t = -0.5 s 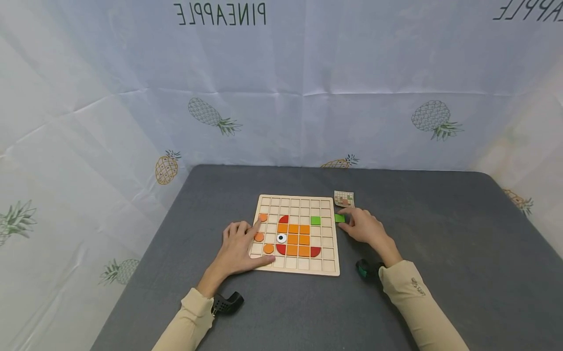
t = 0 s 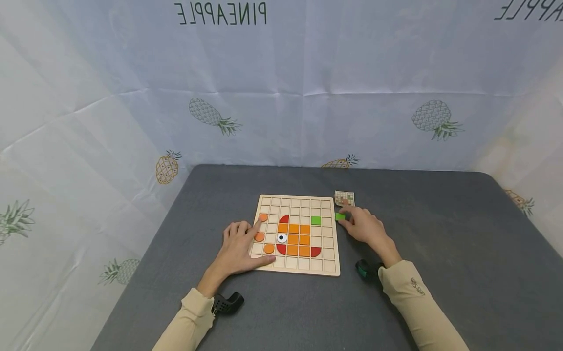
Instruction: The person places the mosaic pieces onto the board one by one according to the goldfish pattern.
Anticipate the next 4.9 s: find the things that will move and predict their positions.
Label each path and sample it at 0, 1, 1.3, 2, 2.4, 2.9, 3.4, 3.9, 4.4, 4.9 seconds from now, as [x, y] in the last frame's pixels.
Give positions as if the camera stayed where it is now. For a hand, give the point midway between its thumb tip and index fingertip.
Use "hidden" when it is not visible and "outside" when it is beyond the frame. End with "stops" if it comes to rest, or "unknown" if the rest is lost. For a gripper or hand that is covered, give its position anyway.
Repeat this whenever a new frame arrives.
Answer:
green square tile: [340, 216] [327, 221] stops
green square tile: [360, 212] [360, 212] [360, 212] [360, 212] [360, 212] [360, 212] [359, 212] [359, 213] [350, 207] [324, 208]
right hand: [340, 219] [325, 224] [325, 224] [328, 224] [335, 220] [353, 214] [359, 214] [359, 214] [349, 209] [322, 210]

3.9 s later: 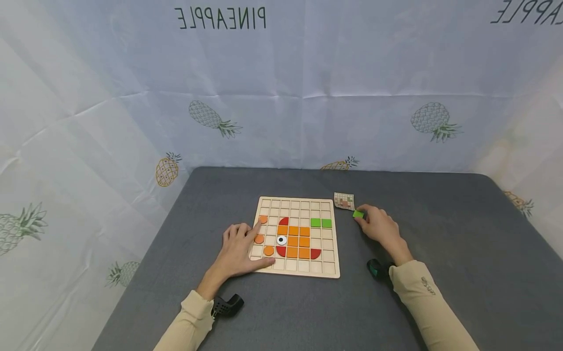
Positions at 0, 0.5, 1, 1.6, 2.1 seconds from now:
green square tile: [358, 214] [349, 209] [323, 210] [315, 212] [316, 213]
right hand: [359, 216] [348, 210] [322, 212] [313, 215] [315, 215]

